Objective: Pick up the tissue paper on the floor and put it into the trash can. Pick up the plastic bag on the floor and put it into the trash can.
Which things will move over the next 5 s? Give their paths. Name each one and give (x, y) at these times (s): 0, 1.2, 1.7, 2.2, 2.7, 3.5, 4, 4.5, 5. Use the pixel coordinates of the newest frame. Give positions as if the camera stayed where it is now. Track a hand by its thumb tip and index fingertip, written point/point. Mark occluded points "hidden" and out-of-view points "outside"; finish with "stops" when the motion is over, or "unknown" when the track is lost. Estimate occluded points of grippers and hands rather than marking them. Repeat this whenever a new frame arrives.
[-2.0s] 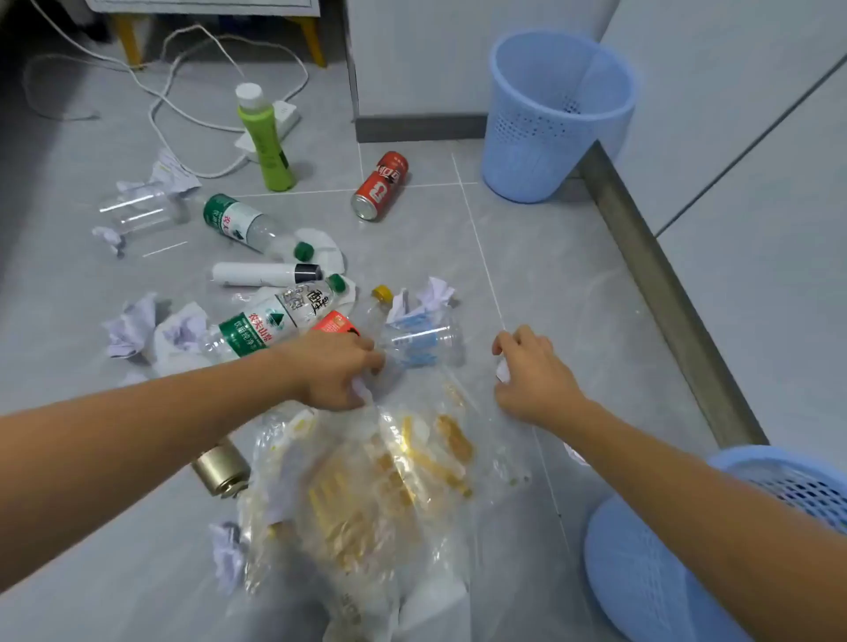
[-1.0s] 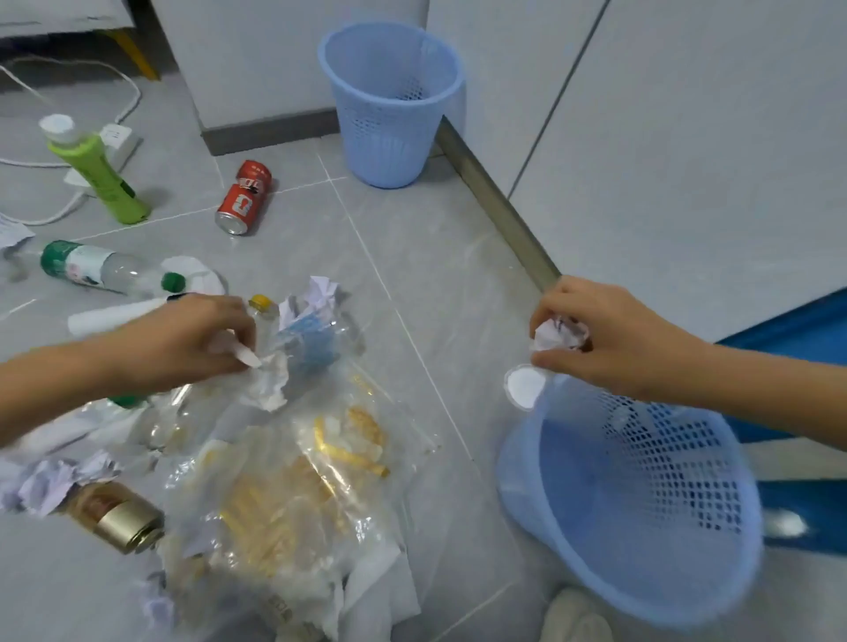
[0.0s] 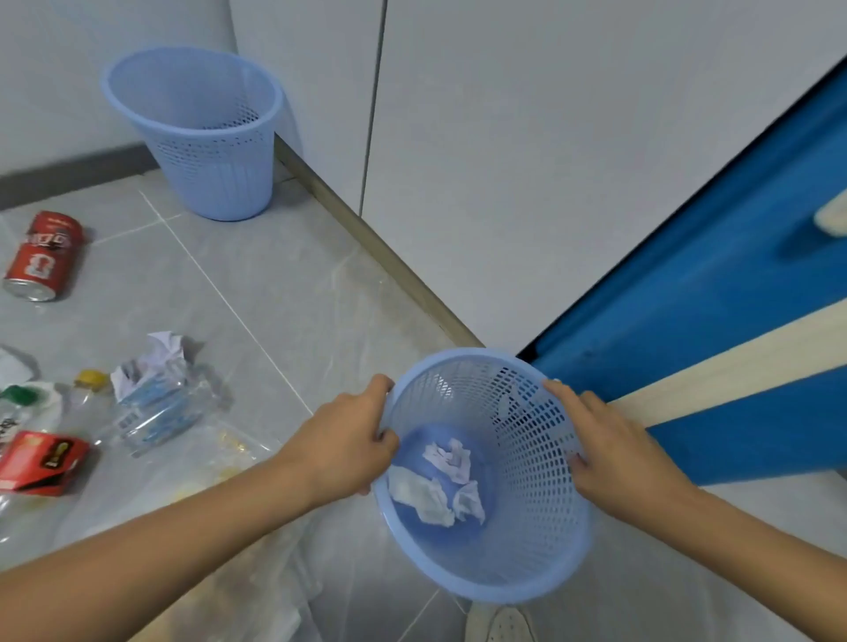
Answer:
blue plastic trash can: (483, 474) (298, 272) stops
clear plastic bag with gold print: (218, 529) (218, 529) (212, 562) (194, 531) (50, 305) (95, 354) (47, 319) outside (44, 379)
left hand: (389, 426)/(392, 396) (98, 480)/(94, 482) (103, 511)/(98, 494) outside/(17, 514) outside outside outside outside outside
right hand: (568, 452)/(545, 381) (307, 512)/(319, 508) (264, 555)/(274, 546) (255, 508)/(246, 483) (148, 320)/(112, 299) (36, 317)/(35, 305) (59, 295)/(52, 303) (37, 313)/(4, 304) (79, 270)/(30, 302)

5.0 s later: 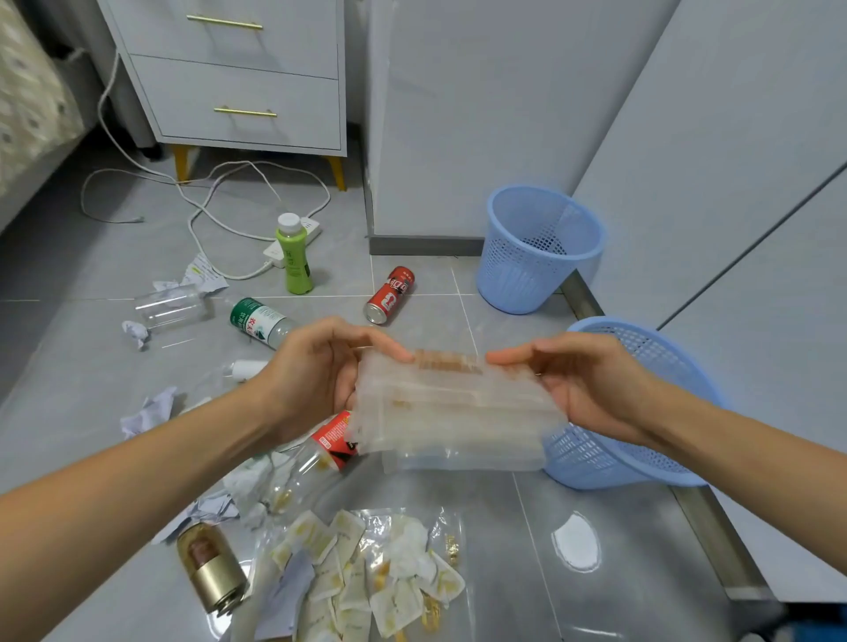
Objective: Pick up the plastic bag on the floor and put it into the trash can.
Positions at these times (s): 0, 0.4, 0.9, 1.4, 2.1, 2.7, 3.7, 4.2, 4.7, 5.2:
clear plastic bag with gold print: (453, 410) (525, 382) (626, 417) (588, 414) (608, 413) stops
clear plastic bag with gold print: (384, 580) (384, 580) (384, 580) (384, 580) (384, 580) (367, 624) (488, 464) (429, 412) (348, 382) (319, 454)
left hand: (374, 344)/(410, 363) (488, 335)/(485, 285) (441, 379)/(451, 372) (416, 401)/(422, 399) (385, 407)/(392, 405) (329, 576)/(336, 531) (376, 542)/(373, 529) (375, 398)/(385, 398) (277, 371)/(292, 367) (228, 375)/(253, 395)
right hand: (526, 353)/(489, 362) (560, 372)/(559, 366) (629, 403)/(658, 414) (604, 402)/(609, 406) (584, 345)/(584, 345) (448, 603)/(470, 575) (555, 406)/(538, 403) (485, 331)/(477, 306) (422, 394)/(405, 383) (420, 378)/(412, 398)

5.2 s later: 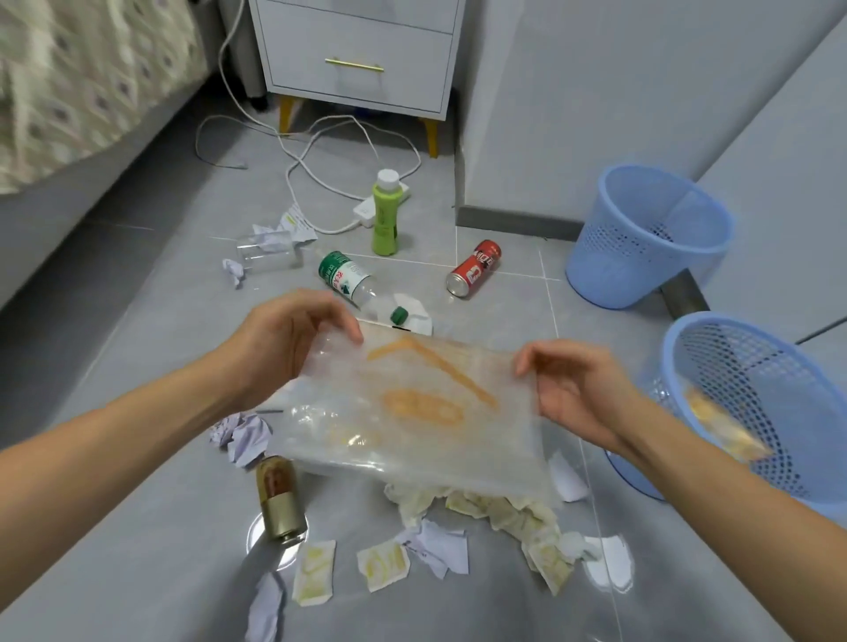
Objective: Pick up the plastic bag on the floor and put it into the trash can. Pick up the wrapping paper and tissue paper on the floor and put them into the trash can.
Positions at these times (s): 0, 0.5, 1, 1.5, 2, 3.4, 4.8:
clear plastic bag with gold print: (417, 410) (442, 376) (445, 348) (458, 379) (785, 357) (748, 432) (748, 432)
white and yellow wrappers: hidden hidden hidden (479, 474) (479, 474) (479, 474) (526, 468)
left hand: (340, 314)/(359, 338) (355, 268)/(372, 277) (397, 344)/(406, 318) (426, 346)/(437, 329) (662, 311)/(666, 284) (613, 370)/(627, 370) (528, 488)/(528, 482)
right hand: (527, 352)/(516, 370) (484, 379)/(472, 359) (492, 362)/(473, 327) (506, 375)/(495, 334) (833, 376)/(819, 346) (767, 347)/(750, 349) (576, 504)/(570, 472)

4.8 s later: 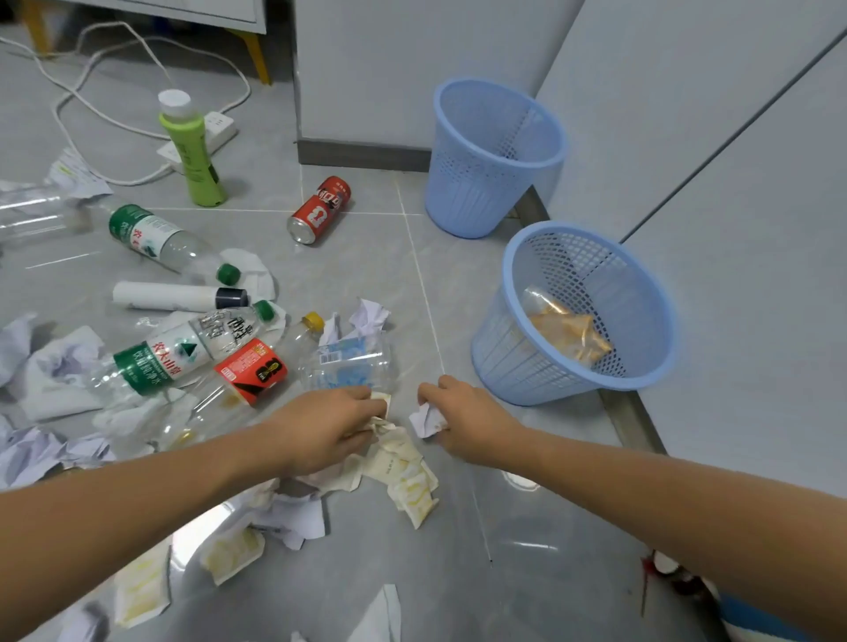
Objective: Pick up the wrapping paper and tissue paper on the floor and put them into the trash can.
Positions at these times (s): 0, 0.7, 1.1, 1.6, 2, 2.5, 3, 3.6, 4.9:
folded white paper scrap: (427, 421) (552, 301) (552, 301) (552, 301) (552, 301) hidden hidden hidden hidden
white and yellow wrappers: (377, 413) (570, 329) hidden hidden hidden hidden hidden hidden hidden
creased pale lilac paper: (291, 519) (291, 519) (291, 519) (307, 543) (388, 428) (558, 303) (536, 315) (536, 315) hidden
white and yellow wrappers: (410, 487) (410, 487) (410, 487) (395, 464) (481, 421) (599, 348) (599, 348) (599, 348) hidden
white and yellow wrappers: hidden hidden hidden hidden (413, 477) (413, 477) (397, 473) (399, 490) (606, 336)
white and yellow wrappers: hidden (324, 472) (324, 472) (324, 472) (324, 472) (324, 472) (338, 475) (323, 485) (581, 318)
left hand: (375, 433)/(376, 427) (572, 281)/(577, 233) (342, 451)/(338, 441) (289, 546)/(304, 511) (371, 419)/(369, 417) (578, 272)/(574, 228) (339, 487)/(343, 456) (297, 498)/(318, 491) (576, 265)/(604, 259)
right hand: (433, 436)/(425, 407) (614, 274)/(629, 229) (413, 501)/(404, 456) (415, 509)/(392, 491) (474, 426)/(468, 418) (621, 312)/(624, 270) (417, 516)/(383, 448) (413, 495)/(398, 487) (613, 330)/(597, 294)

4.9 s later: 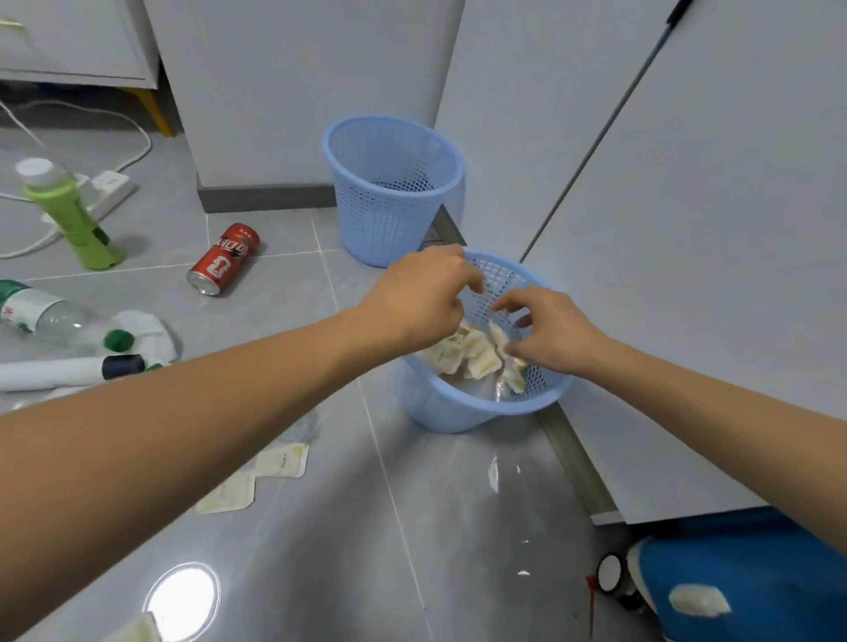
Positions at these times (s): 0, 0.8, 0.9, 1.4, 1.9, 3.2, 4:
long white tissue: outside outside outside outside outside (470, 341) hidden
crumpled white tissue with wrapper: outside outside outside outside outside (441, 322) hidden
left hand: (453, 294)/(483, 284) outside outside outside outside (404, 340)/(412, 306) outside
right hand: (512, 351)/(494, 316) outside outside outside outside (485, 332)/(476, 285) outside

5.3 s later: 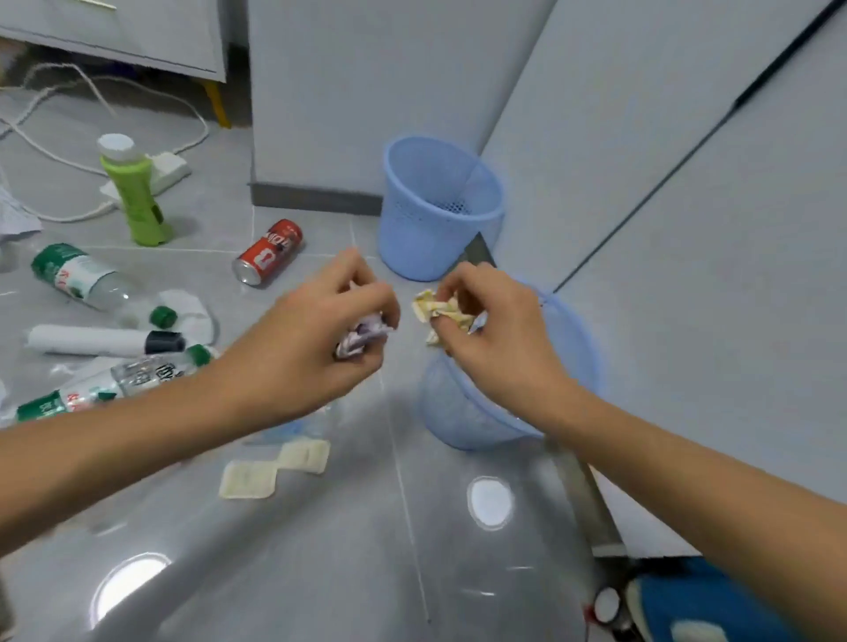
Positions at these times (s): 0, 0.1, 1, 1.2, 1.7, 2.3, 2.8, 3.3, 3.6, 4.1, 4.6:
clear bottle with blue label: (285, 429) (285, 429) (285, 429) (285, 429) (285, 429) (285, 429) (285, 429) (203, 453) outside stops
crumpled lilac paper: (360, 338) (457, 292) (488, 343) (488, 343) (488, 343) hidden hidden hidden hidden hidden hidden
crumpled lilac paper: (360, 338) (455, 293) hidden hidden hidden hidden hidden hidden hidden hidden hidden
white and yellow wrapper: (439, 312) (516, 297) hidden hidden hidden hidden hidden hidden hidden hidden hidden
white and yellow wrapper: (445, 320) (521, 301) hidden hidden hidden hidden hidden hidden hidden hidden hidden
white and yellow wrapper: (247, 479) (247, 479) (265, 482) (270, 462) hidden hidden hidden hidden hidden hidden hidden
white and yellow wrapper: (304, 455) (304, 455) (295, 453) (301, 447) (318, 481) hidden hidden hidden hidden hidden hidden
crumpled lilac paper: (304, 361) (304, 361) (304, 361) (304, 361) (304, 361) (304, 361) (304, 361) (287, 395) (309, 398) (288, 402) (314, 396)
bunch of crumpled paper and white tissue: outside outside outside outside outside outside outside outside outside (23, 491) outside
left hand: (378, 348)/(391, 329) (470, 302)/(484, 284) (235, 519)/(255, 491) (241, 509)/(269, 478) (244, 512)/(241, 505) (492, 335)/(496, 316) (61, 368)/(71, 355) outside (6, 525)/outside outside outside
right hand: (438, 317)/(445, 307) (516, 303)/(521, 294) (294, 506)/(281, 471) (298, 489)/(284, 446) (316, 490)/(311, 477) (544, 341)/(542, 332) (265, 359)/(260, 339) (255, 393)/(269, 361) (277, 397)/(274, 378) (278, 387)/(265, 388) (304, 420)/(301, 384)

